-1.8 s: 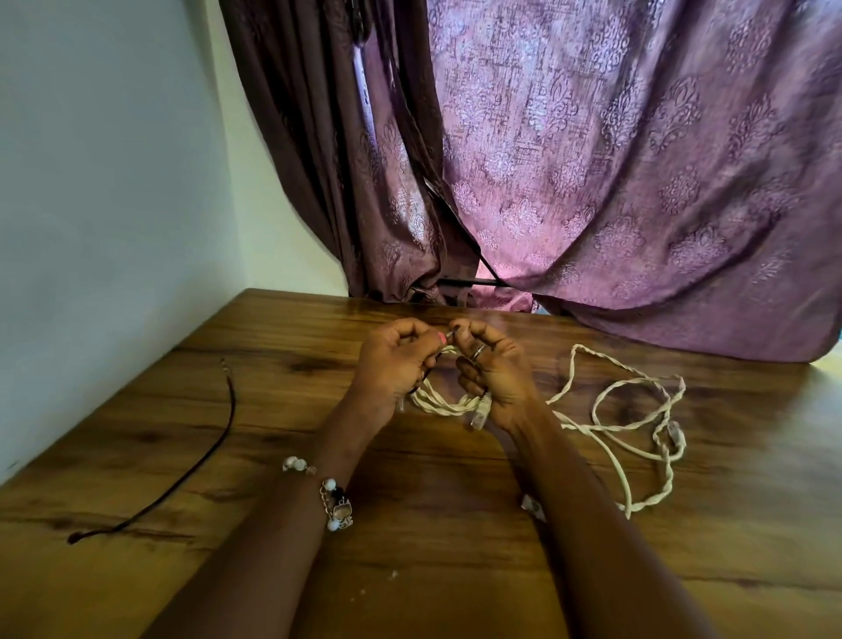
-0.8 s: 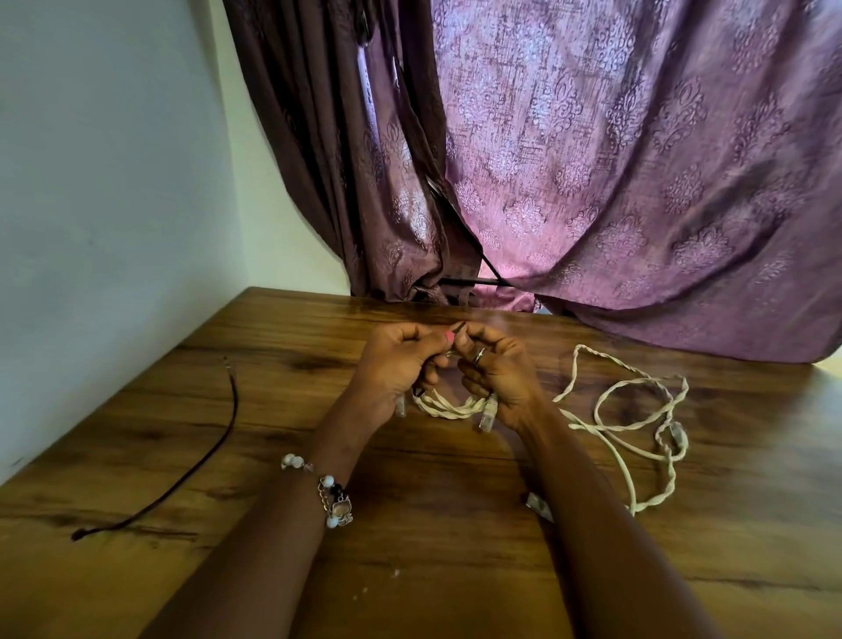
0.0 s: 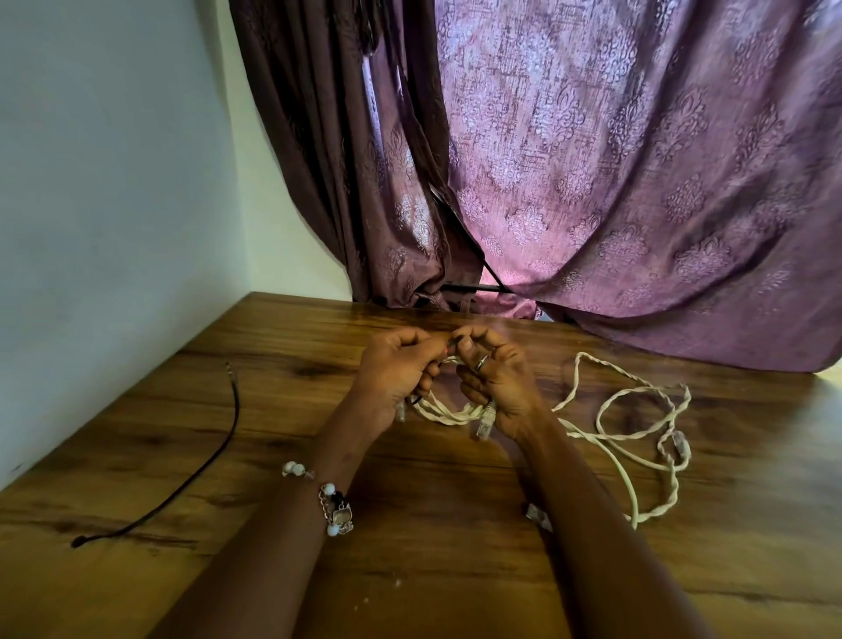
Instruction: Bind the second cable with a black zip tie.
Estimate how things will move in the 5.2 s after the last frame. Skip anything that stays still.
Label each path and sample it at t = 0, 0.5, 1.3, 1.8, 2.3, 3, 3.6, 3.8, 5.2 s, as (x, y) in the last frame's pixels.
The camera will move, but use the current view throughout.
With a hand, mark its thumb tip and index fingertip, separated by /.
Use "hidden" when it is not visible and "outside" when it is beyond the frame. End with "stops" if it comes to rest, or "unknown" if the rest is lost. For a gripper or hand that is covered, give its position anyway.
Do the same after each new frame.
coiled white cable: (449, 399) (449, 400) (445, 397) (449, 398) (447, 401) (456, 408) (441, 413) (441, 430) (449, 412)
black zip tie: (453, 347) (451, 346) (453, 340) (452, 344) (449, 347) (443, 371) (422, 345) (397, 345) (444, 343)
left hand: (443, 345)/(443, 355) (442, 345)/(442, 358) (445, 342)/(440, 360) (442, 342)/(442, 358) (441, 339)/(442, 357) (459, 351)/(465, 325) (394, 296)/(398, 294) (340, 292)/(347, 292) (453, 365)/(446, 359)
right hand: (459, 341)/(453, 337) (461, 342)/(455, 335) (459, 333)/(449, 337) (458, 340)/(451, 334) (455, 343)/(450, 337) (459, 351)/(452, 352) (431, 354)/(422, 365) (424, 371)/(417, 382) (445, 349)/(439, 350)

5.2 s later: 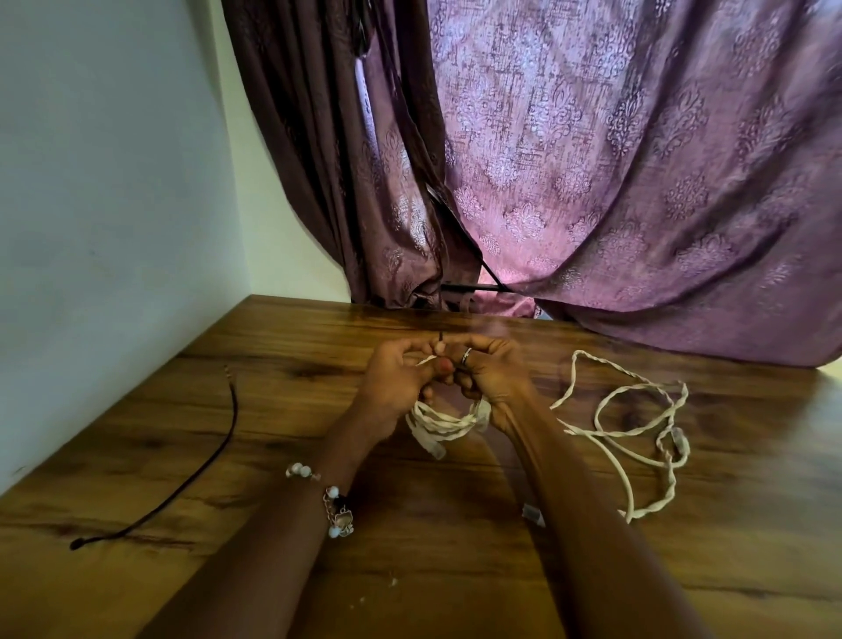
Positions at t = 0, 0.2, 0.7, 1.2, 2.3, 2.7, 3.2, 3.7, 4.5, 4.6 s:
coiled white cable: (446, 411) (444, 405) (448, 405) (474, 432) (440, 399) (405, 386) (426, 374) (443, 382) (441, 402) (441, 405)
black zip tie: (441, 343) (444, 331) (462, 338) (499, 292) (440, 317) (411, 352) (423, 398) (433, 378) (455, 373) (454, 375)
left hand: (449, 364)/(442, 358) (439, 348)/(438, 349) (455, 359)/(456, 358) (484, 379)/(478, 385) (428, 358)/(432, 354) (410, 350)/(409, 338) (432, 348)/(427, 329) (449, 353)/(449, 339) (457, 379)/(460, 362) (459, 385)/(459, 365)
right hand: (441, 349)/(436, 349) (442, 344)/(438, 337) (465, 325)/(462, 323) (485, 318)/(479, 317) (441, 326)/(436, 325) (432, 376)/(423, 367) (466, 335)/(445, 333) (448, 382)/(432, 369) (464, 372)/(457, 359) (461, 372)/(454, 355)

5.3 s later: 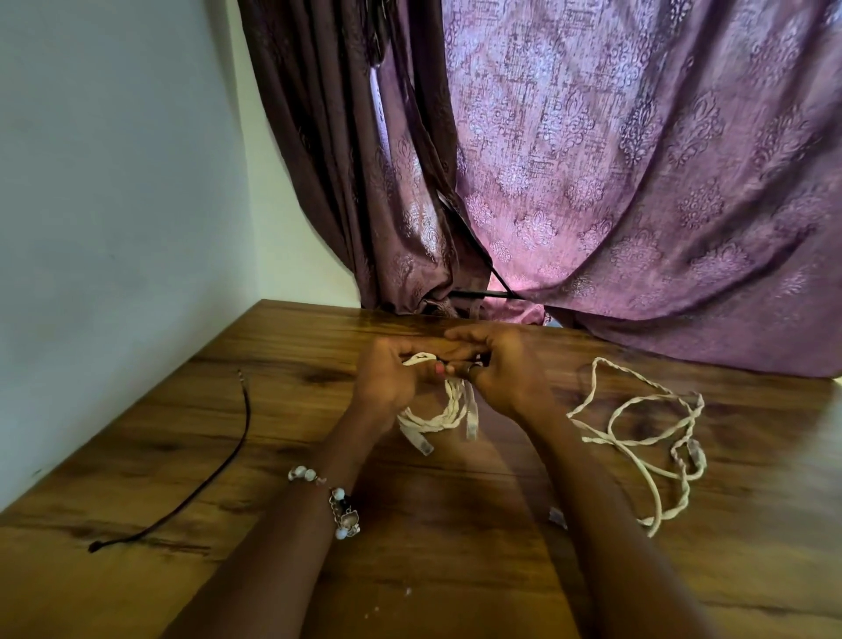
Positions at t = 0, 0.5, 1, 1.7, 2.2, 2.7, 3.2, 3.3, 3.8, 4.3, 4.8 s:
coiled white cable: (435, 398) (431, 407) (422, 394) (468, 394) (464, 400) (445, 406) (430, 390) (424, 390) (423, 378) (451, 387) (454, 385)
black zip tie: (454, 365) (451, 373) (421, 380) (469, 360) (469, 366) (465, 372) (440, 361) (431, 361) (419, 354) (450, 353) (457, 352)
left hand: (447, 371)/(443, 359) (438, 359)/(434, 370) (425, 356)/(420, 360) (467, 360)/(476, 345) (470, 370)/(481, 356) (470, 386)/(470, 369) (437, 358)/(438, 351) (425, 350)/(425, 350) (427, 351)/(425, 340) (451, 367)/(459, 350) (462, 366)/(469, 342)
right hand: (451, 368)/(448, 333) (433, 384)/(441, 313) (444, 393)/(422, 352) (470, 390)/(464, 387) (480, 382)/(473, 372) (471, 366)/(461, 345) (445, 369)/(447, 318) (433, 375)/(437, 317) (451, 332)/(456, 298) (453, 387)/(444, 371) (468, 381)/(455, 374)

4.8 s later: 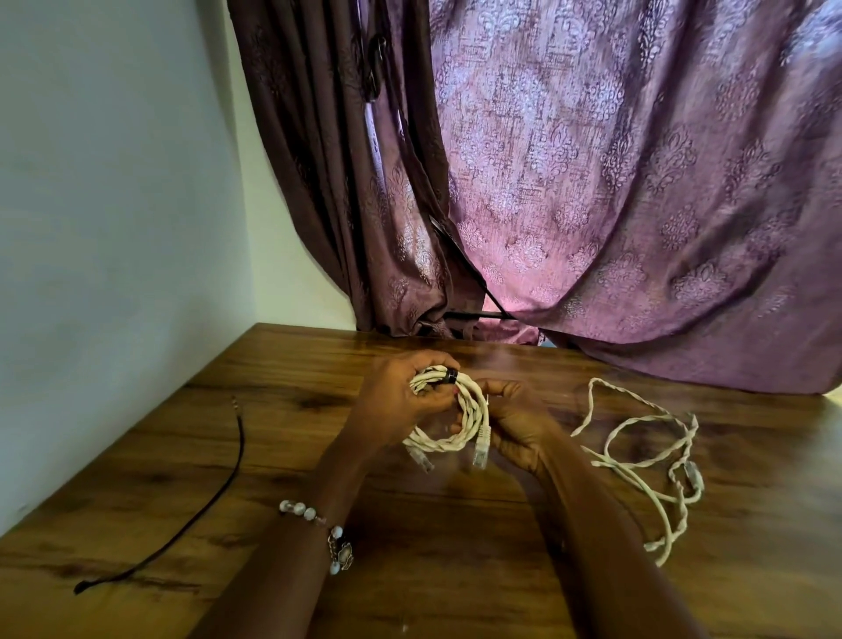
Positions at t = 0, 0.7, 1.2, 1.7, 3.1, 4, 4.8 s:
black zip tie: (451, 375) (459, 377) (463, 385) (463, 385) (450, 383) (450, 381) (456, 394)
left hand: (456, 391)/(462, 366) (466, 389)/(472, 361) (469, 401)/(471, 375) (466, 402)/(458, 390) (452, 394)/(454, 384) (452, 396)/(455, 382) (460, 409)/(459, 392)
right hand: (463, 404)/(450, 398) (475, 391)/(453, 384) (475, 361)/(464, 369) (472, 364)/(469, 367) (477, 374)/(459, 371) (472, 377)/(460, 370) (472, 399)/(467, 388)

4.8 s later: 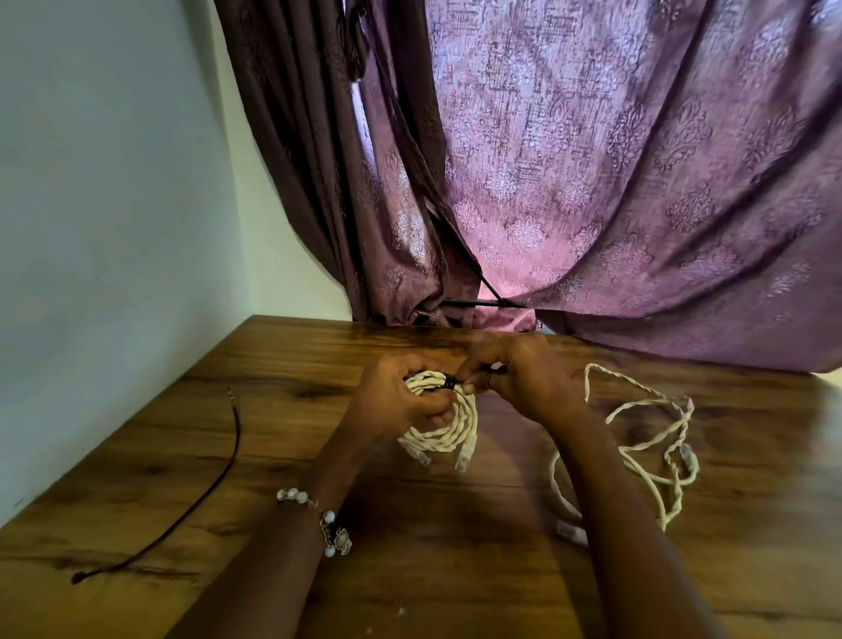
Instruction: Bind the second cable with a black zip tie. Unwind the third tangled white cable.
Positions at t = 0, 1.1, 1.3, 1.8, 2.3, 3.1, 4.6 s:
coiled white cable: (439, 412) (437, 412) (439, 407) (435, 409) (436, 402) (442, 400) outside
black zip tie: (451, 381) (449, 381) (446, 377) (439, 377) (439, 370) (445, 368) outside
left hand: (455, 396)/(454, 379) (451, 396)/(450, 376) (447, 391)/(448, 375) (441, 391)/(434, 375) (445, 384)/(438, 370) (450, 383)/(441, 359) outside
right hand: (467, 386)/(462, 375) (466, 378)/(461, 357) (469, 379)/(461, 353) (461, 369)/(460, 310) (454, 362)/(443, 377) (456, 366)/(450, 368) outside

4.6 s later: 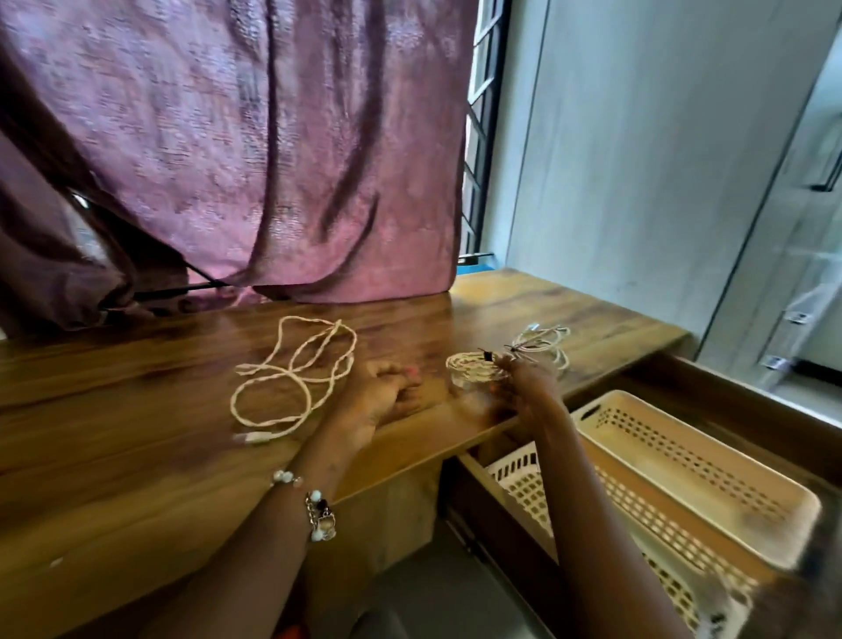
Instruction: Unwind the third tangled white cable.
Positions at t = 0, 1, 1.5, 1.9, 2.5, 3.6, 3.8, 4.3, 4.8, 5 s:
coiled white cable: (476, 368) (495, 376) (495, 376) (495, 376) hidden hidden hidden hidden hidden hidden
long twisted white cable: (296, 377) (287, 373) (271, 364) (293, 362) (303, 383) (247, 378) (248, 377) (170, 355) (139, 351) (129, 351)
left hand: (413, 379)/(417, 374) (221, 347)/(231, 347) (178, 354)/(194, 363) (34, 275)/(72, 283) (117, 338)/(137, 346) (8, 313)/(57, 329) (88, 338)/(105, 345) (59, 320)/(76, 355) (62, 315)/(57, 343) (50, 307)/(44, 331)
right hand: (496, 360)/(498, 364) (299, 391)/(316, 370) (203, 323)/(185, 310) (125, 379)/(137, 370) (104, 374)/(115, 357) (112, 396)/(88, 388) (96, 372)/(74, 362) (231, 332)/(210, 321) (152, 348)/(150, 288) (142, 363)/(133, 354)

